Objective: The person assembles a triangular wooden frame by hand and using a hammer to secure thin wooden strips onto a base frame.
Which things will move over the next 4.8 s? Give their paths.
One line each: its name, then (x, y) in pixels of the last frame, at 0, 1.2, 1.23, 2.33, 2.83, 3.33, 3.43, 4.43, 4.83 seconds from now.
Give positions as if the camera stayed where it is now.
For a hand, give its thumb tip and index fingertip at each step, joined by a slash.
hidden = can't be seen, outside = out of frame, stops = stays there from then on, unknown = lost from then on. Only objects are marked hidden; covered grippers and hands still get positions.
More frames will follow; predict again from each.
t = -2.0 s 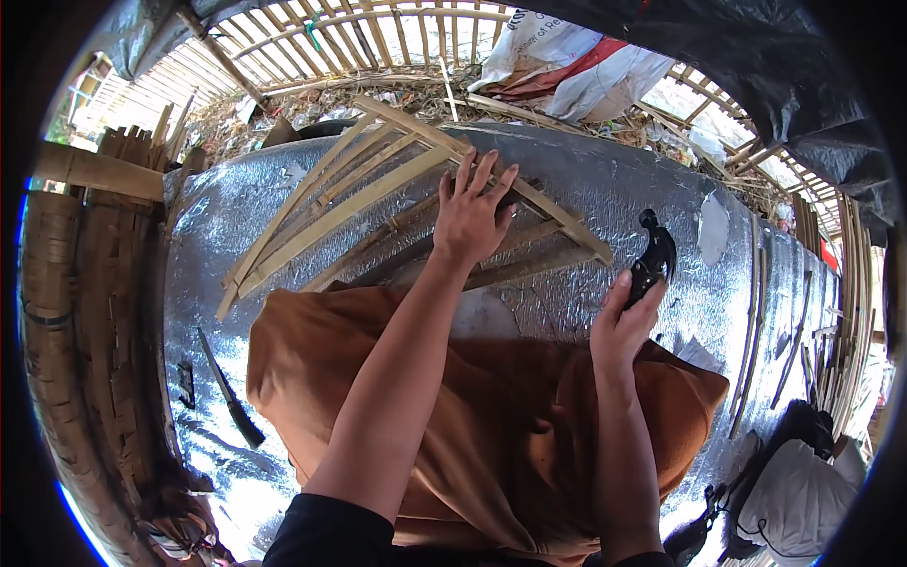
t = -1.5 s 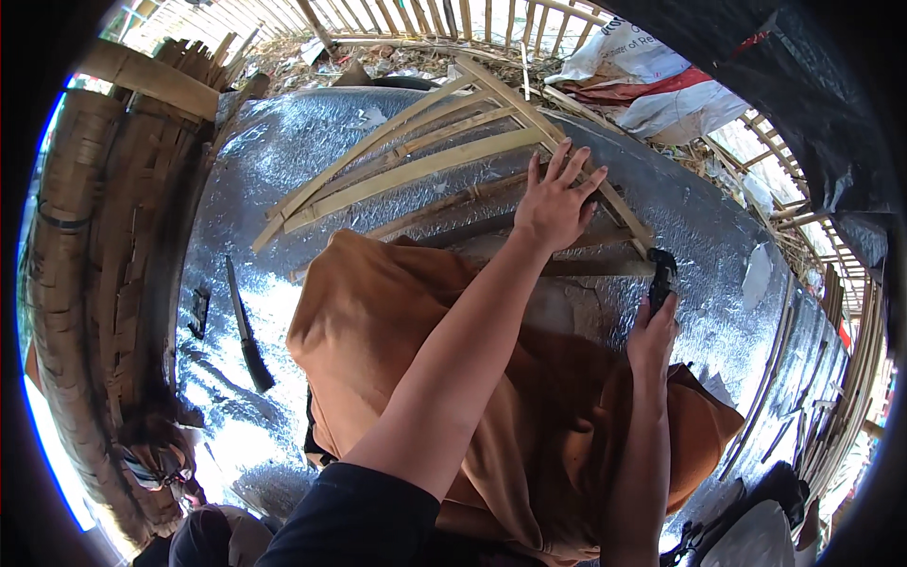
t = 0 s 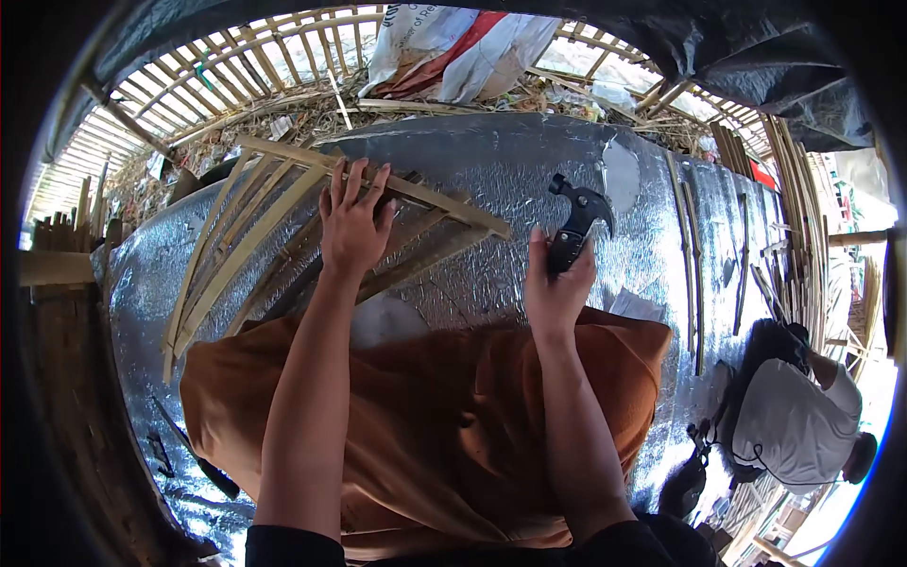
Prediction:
black claw hammer: (575, 227) (562, 230) (538, 233) (525, 218) (525, 207) (451, 199) (443, 205) (437, 207) (489, 189)
right hand: (533, 229)/(547, 239) (524, 259)/(552, 251) (519, 263)/(544, 257) (493, 241)/(520, 225) (487, 232)/(517, 211) (438, 235)/(459, 212) (438, 241)/(460, 215) (435, 229)/(455, 208) (470, 211)/(485, 214)

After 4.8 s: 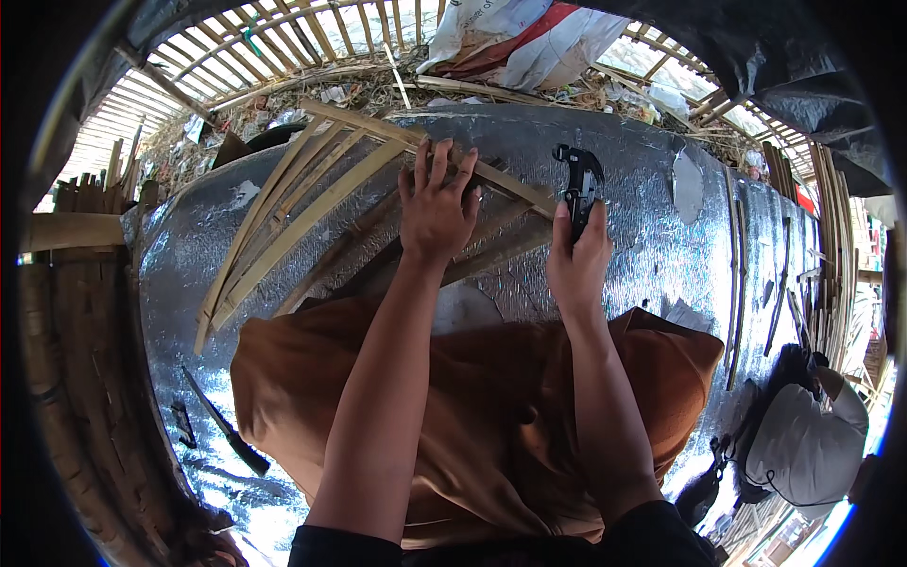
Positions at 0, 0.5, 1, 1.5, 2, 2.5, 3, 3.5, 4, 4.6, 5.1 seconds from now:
black claw hammer: (580, 189) (572, 190) (562, 192) (559, 193) (558, 193) (557, 189) (558, 185) (558, 185) (559, 184) (552, 185) (566, 184)
right hand: (559, 207)/(572, 212) (555, 208)/(566, 212) (549, 209)/(560, 213) (545, 211)/(556, 212) (543, 211)/(555, 213) (542, 206)/(555, 207) (544, 202)/(557, 207) (542, 202)/(555, 208) (542, 201)/(557, 208) (537, 201)/(553, 199) (548, 199)/(562, 205)

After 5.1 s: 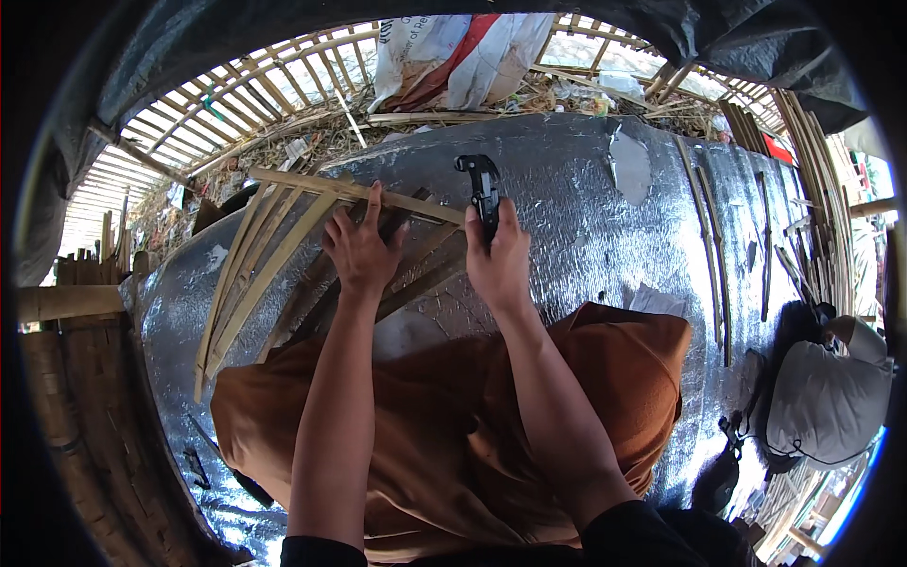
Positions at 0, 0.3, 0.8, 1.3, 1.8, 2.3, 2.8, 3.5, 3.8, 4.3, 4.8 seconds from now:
black claw hammer: (485, 196) (474, 222) (491, 200) (466, 219) (472, 218) (483, 213) (508, 204) (495, 206) (493, 209) (469, 223) (453, 232)
bamboo strip frame: (351, 191) (356, 197) (333, 212) (328, 208) (329, 200) (338, 190) (328, 191) (328, 211) (331, 214) stops
left hand: (400, 231)/(378, 184) (400, 239)/(383, 191) (383, 247)/(363, 202) (386, 243)/(360, 196) (386, 232)/(356, 186) (397, 225)/(368, 178) (387, 222)/(354, 174) (382, 240)/(351, 197) (385, 244)/(355, 202) (392, 245)/(359, 203) (394, 244)/(360, 203)
right hand: (470, 214)/(486, 217) (465, 236)/(483, 234) (479, 223)/(498, 224) (461, 236)/(479, 232) (464, 237)/(480, 234) (469, 233)/(483, 228) (489, 221)/(499, 220) (480, 224)/(493, 230) (480, 224)/(494, 231) (463, 238)/(477, 239) (449, 250)/(463, 243)

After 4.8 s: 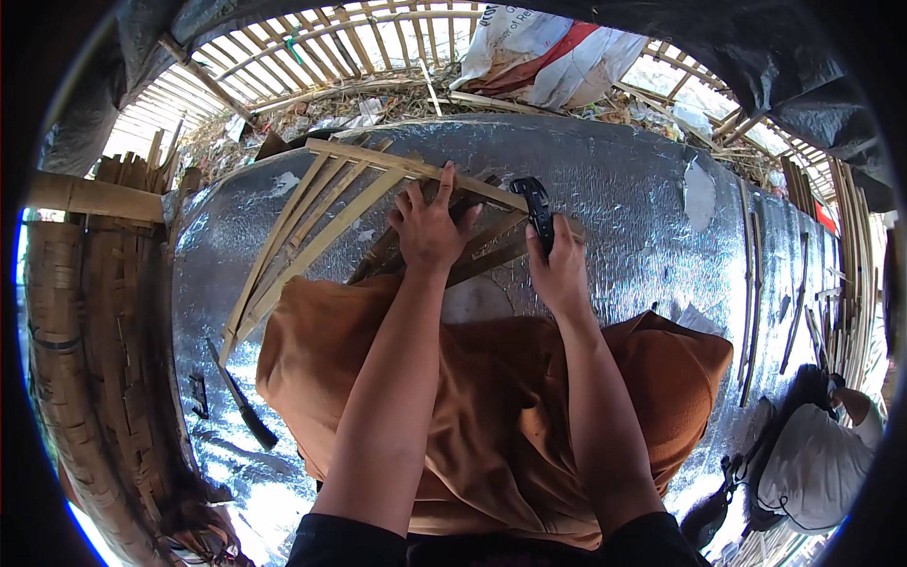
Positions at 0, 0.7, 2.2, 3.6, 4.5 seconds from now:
black claw hammer: (539, 213) (508, 215) (527, 200) (583, 199) (552, 197)
right hand: (532, 228)/(546, 225) (508, 239)/(529, 214) (514, 235)/(534, 216) (567, 220)/(576, 226) (529, 226)/(555, 203)

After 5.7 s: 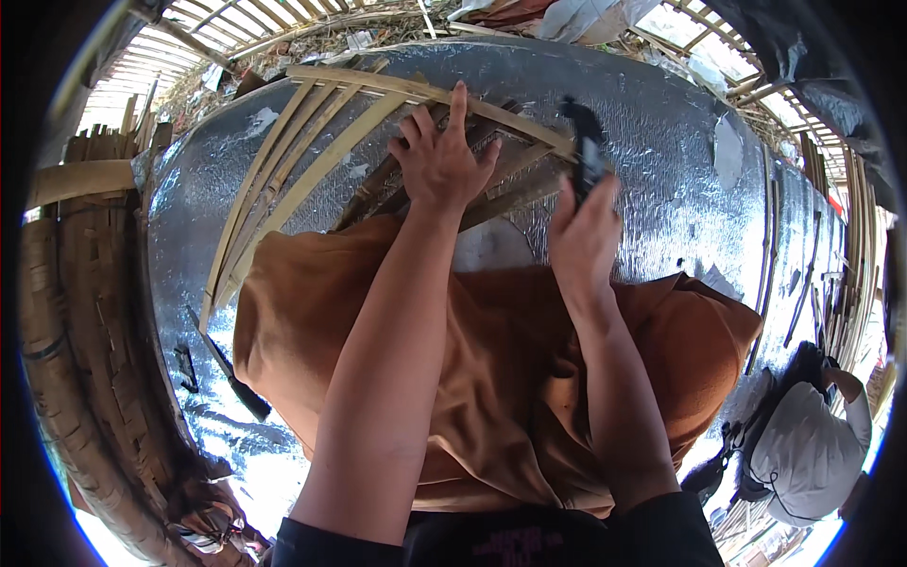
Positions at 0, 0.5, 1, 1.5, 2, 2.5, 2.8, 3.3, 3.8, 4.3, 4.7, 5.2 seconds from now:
black claw hammer: (587, 156) (683, 224) (714, 178) (623, 141) (769, 205) (867, 272) (860, 283) (822, 239) (760, 226) (718, 163) (728, 200) (655, 195)
right hand: (562, 183)/(589, 169) (589, 178)/(615, 173) (603, 167)/(634, 156) (596, 163)/(607, 173) (726, 194)/(731, 164) (859, 280)/(848, 206) (842, 288)/(838, 220) (771, 222)/(782, 186) (703, 209)/(726, 198) (702, 177)/(684, 188) (691, 207)/(705, 198) (633, 198)/(638, 206)

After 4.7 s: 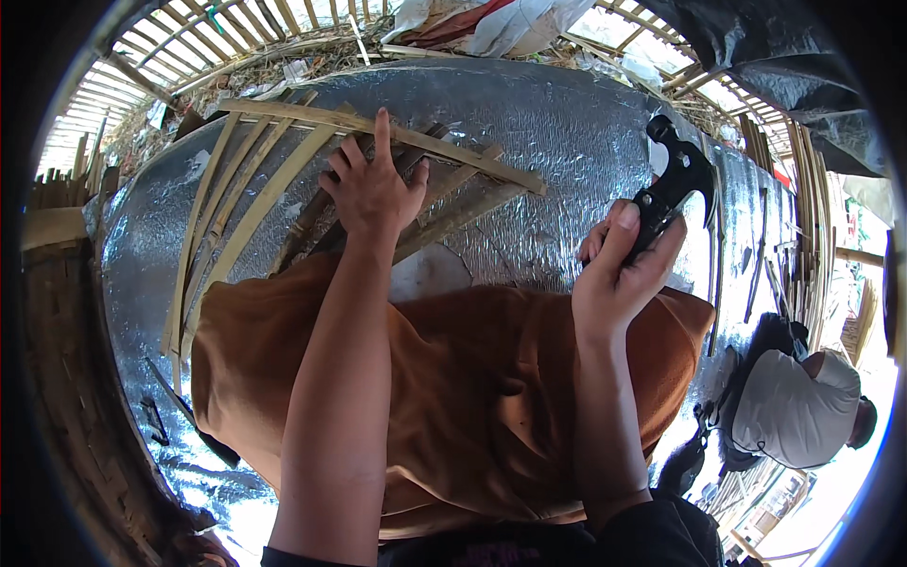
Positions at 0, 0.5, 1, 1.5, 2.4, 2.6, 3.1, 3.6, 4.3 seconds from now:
black claw hammer: (663, 196) (592, 198) (565, 188) (559, 187) (554, 170) (559, 169) (565, 174) (566, 175) (567, 181)
bamboo strip frame: (359, 125) (360, 124) (352, 123) (350, 122) (339, 113) (335, 118) (351, 119) (347, 118) hidden
left hand: (421, 167)/(381, 114) (419, 166)/(384, 112) (408, 157)/(376, 105) (403, 157)/(371, 106) (391, 150)/(358, 98) (386, 154)/(354, 105) (501, 212)/(495, 153) (498, 215)/(493, 154) unknown
right hand: (625, 209)/(640, 197) (570, 204)/(576, 211) (552, 182)/(555, 186) (547, 180)/(550, 181) (538, 160)/(547, 164) (533, 170)/(543, 170) (548, 182)/(558, 186) (551, 194)/(563, 190) (550, 205)/(576, 189)

